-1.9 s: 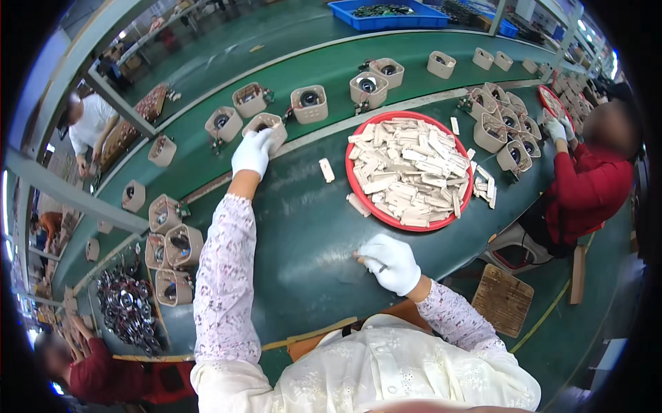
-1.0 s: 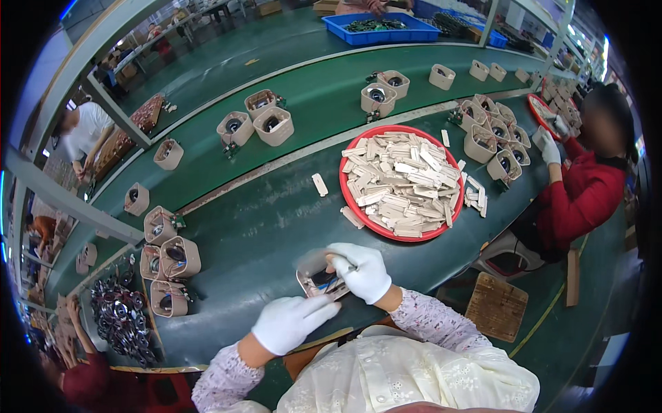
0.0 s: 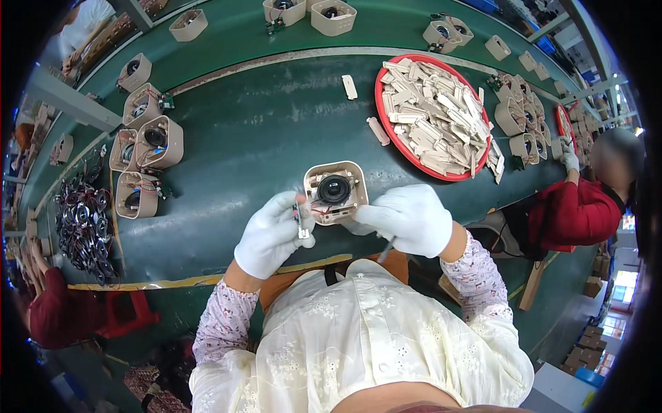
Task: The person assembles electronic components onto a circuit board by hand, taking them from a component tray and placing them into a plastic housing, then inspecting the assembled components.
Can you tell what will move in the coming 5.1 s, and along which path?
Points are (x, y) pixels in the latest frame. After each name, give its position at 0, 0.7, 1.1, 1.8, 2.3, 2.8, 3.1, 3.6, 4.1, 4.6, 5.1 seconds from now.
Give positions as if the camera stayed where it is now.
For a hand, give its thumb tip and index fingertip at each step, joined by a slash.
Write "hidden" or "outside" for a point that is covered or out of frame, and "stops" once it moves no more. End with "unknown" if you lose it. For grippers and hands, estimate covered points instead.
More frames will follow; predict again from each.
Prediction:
beige speaker housing: (335, 192) (321, 202) (313, 208) (322, 212) (319, 203) (309, 209) (308, 210) (315, 195) (325, 190) (333, 193) (327, 202)
thin metal tool: (386, 250) (345, 245) (360, 239) (350, 252) (359, 257) (303, 213) (310, 212) (347, 245) (356, 260) (335, 229) (338, 244)
clear plastic sheet: (359, 224) hidden hidden hidden hidden (359, 243) (358, 238) (346, 238) (333, 237) (337, 239) hidden
left hand: (292, 221)/(302, 194) (303, 248)/(306, 236) (310, 235)/(301, 230) (329, 256)/(323, 211) (323, 247)/(323, 202) (316, 245)/(332, 233) (316, 244)/(326, 232) (315, 240)/(323, 213) (307, 229)/(317, 197) (315, 233)/(326, 217) (317, 241)/(324, 215)
right hand: (377, 223)/(362, 217) (348, 231)/(336, 224) (355, 232)/(341, 226) (350, 241)/(347, 231) (347, 240)/(347, 230) (315, 206)/(305, 197) (314, 201)/(306, 196) (349, 233)/(343, 223) (351, 230)/(350, 226) (346, 220)/(344, 217) (348, 227)/(342, 226)

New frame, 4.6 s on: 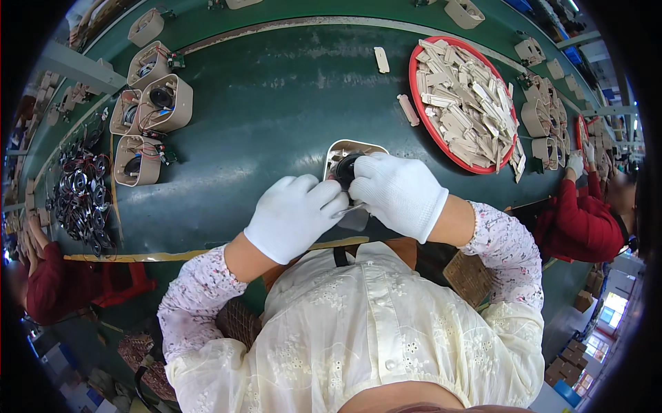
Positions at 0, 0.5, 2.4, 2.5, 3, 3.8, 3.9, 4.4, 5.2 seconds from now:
beige speaker housing: (352, 169) (344, 177) (346, 171) (340, 170) (337, 169) (394, 16) outside (472, 13) (472, 13)
beige speaker housing with blue battery: outside outside outside outside outside outside outside outside (346, 148)
beige plastic strip: (381, 60) (381, 60) (392, 143) (367, 157) (345, 196) hidden hidden hidden hidden
thin metal tool: (352, 209) (354, 225) hidden hidden hidden hidden hidden hidden (424, 147)
clear plastic sheet: (354, 220) hidden hidden hidden (358, 222) (369, 185) (370, 179) (374, 149) (379, 109)
left hand: (330, 211)/(345, 194) (332, 220)/(342, 192) (342, 213)/(345, 161) (338, 215)/(337, 156) (336, 213)/(350, 198) (372, 51)/(374, 42) (394, 23)/(394, 18) outside (356, 187)/(363, 173)
right hand: (365, 200)/(363, 196) (366, 208)/(360, 207) (397, 147)/(400, 138) (383, 160)/(381, 153) (358, 190)/(345, 178) (380, 193)/(372, 170) (372, 187)/(363, 163) (369, 166)/(366, 149) (406, 129)/(398, 119)

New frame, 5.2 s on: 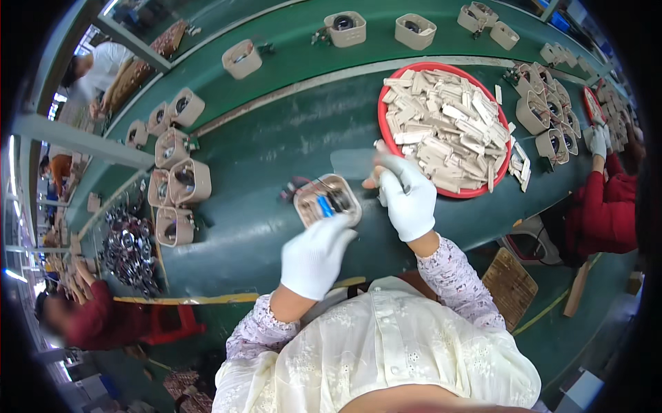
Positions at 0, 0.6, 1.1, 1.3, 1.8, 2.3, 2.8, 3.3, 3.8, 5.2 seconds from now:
beige speaker housing with blue battery: (327, 203) (335, 248) (322, 254) (317, 252) (304, 258) (311, 257) (326, 255) (326, 251) (328, 248) (284, 247)
thin metal tool: (401, 186) (356, 208) (353, 200) (354, 215) (357, 254) (358, 292) hidden hidden hidden hidden
clear plastic sheet: (352, 162) (324, 188) (318, 184) hidden hidden hidden hidden hidden hidden (343, 254)
left hand: (342, 235)/(345, 223) (332, 270)/(354, 265) (287, 260)/(318, 235) (286, 247)/(312, 238) (339, 269)/(329, 259) (329, 274)/(337, 262) (329, 273)/(342, 264) (337, 273)/(347, 255) (347, 272)/(355, 257) (319, 268)/(318, 256)
right hand: (379, 175)/(372, 166) (349, 190)/(344, 179) (343, 188)/(337, 177) (372, 243)/(356, 234) (360, 273)/(358, 253) (358, 277)/(351, 269) (369, 270)/(367, 264) (370, 268)/(368, 263) (367, 240)/(350, 246) (383, 251)/(368, 234)

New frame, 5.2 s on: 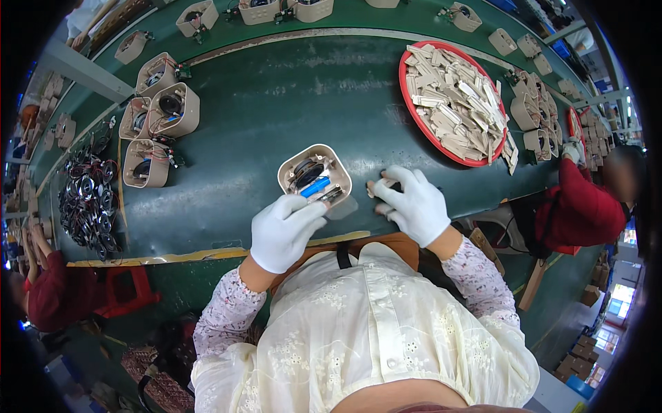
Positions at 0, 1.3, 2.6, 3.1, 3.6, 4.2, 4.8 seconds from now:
beige speaker housing with blue battery: (314, 179) (320, 184) (322, 186) (322, 182) (323, 182) (343, 67) (408, 6)
clear plastic sheet: (343, 208) hidden hidden hidden hidden (349, 173) (342, 185)
left hand: (321, 219)/(326, 205) (332, 222)/(326, 174) (321, 227)/(328, 216) (325, 225)/(331, 214) (323, 225)/(329, 212) (338, 109)/(337, 99) (389, 19)/(386, 16)
right hand: (385, 209)/(375, 187) (350, 203)/(337, 199) (367, 170)/(367, 131) (356, 222)/(350, 214) (379, 230)/(377, 223) (374, 164)/(369, 160) (354, 181)/(352, 174)

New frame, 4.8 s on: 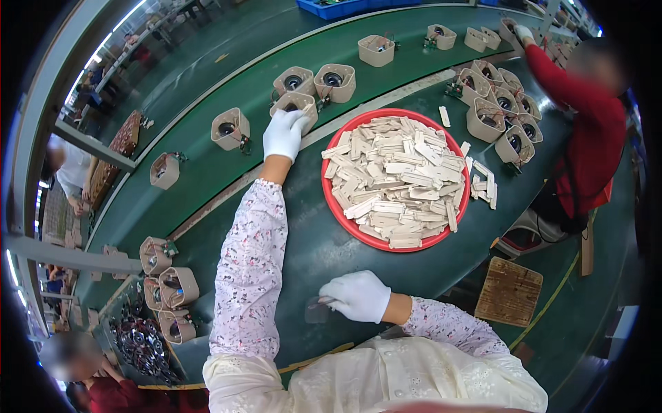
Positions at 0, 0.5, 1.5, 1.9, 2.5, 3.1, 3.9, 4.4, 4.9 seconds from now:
beige speaker housing with blue battery: (295, 110) (358, 73) stops
beige speaker housing: (335, 82) (339, 78) (311, 297) (311, 297) (311, 297) (311, 297) (311, 297) (316, 294) (316, 292)
beige speaker housing: (294, 83) (294, 83) (294, 83) (326, 59) (231, 221) (193, 276) stops
beige speaker housing with blue battery: (164, 170) (164, 170) (164, 170) (164, 170) (164, 170) (207, 130) (217, 245) stops
thin metal tool: hidden hidden hidden hidden hidden hidden (372, 247) (328, 260) (331, 260)
clear plastic sheet: (318, 311) hidden hidden hidden hidden hidden (318, 244) (291, 256) (291, 253)
left hand: (301, 118)/(299, 113) (353, 83)/(348, 79) (299, 78)/(298, 77) (334, 55)/(327, 55) (227, 236)/(223, 236) (214, 147)/(206, 137) (234, 297)/(234, 279) (305, 325)/(325, 315) (303, 346)/(304, 347)
right hand: (326, 304)/(324, 297) (324, 309)/(323, 300) (334, 267)/(329, 254) (322, 285)/(317, 272) (340, 271)/(334, 258) (343, 258)/(337, 251) (347, 251)/(337, 243) (321, 263)/(307, 249) (320, 260)/(309, 247)

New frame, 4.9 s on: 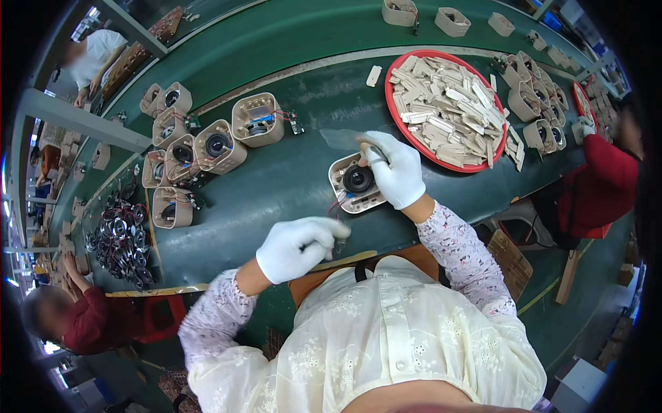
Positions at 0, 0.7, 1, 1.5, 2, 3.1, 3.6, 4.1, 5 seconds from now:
beige speaker housing: (358, 182) (352, 183) (348, 192) (347, 193) (345, 195) (358, 197) (350, 206) (356, 205) (359, 205)
thin metal tool: (379, 155) (376, 162) (373, 169) (373, 171) hidden (362, 234) (361, 247) (358, 248) (429, 201)
clear plastic sheet: (339, 138) (336, 143) (331, 152) (331, 151) (352, 186) (376, 236) (366, 244) (357, 251) (378, 244)
left hand: (323, 245)/(327, 244) (322, 214)/(338, 209) (334, 242)/(357, 230) (343, 244)/(363, 233) (283, 190)/(327, 187) (344, 234)/(359, 215) (349, 240)/(346, 205) (338, 242)/(350, 227) (354, 250)/(363, 230)
right hand: (367, 152)/(359, 137) (368, 153)/(360, 139) (364, 163)/(354, 149) (363, 163)/(355, 149) (392, 187)/(372, 177) (377, 219)/(375, 214) (371, 231)/(369, 230) (369, 231)/(370, 226) (394, 190)/(367, 183)

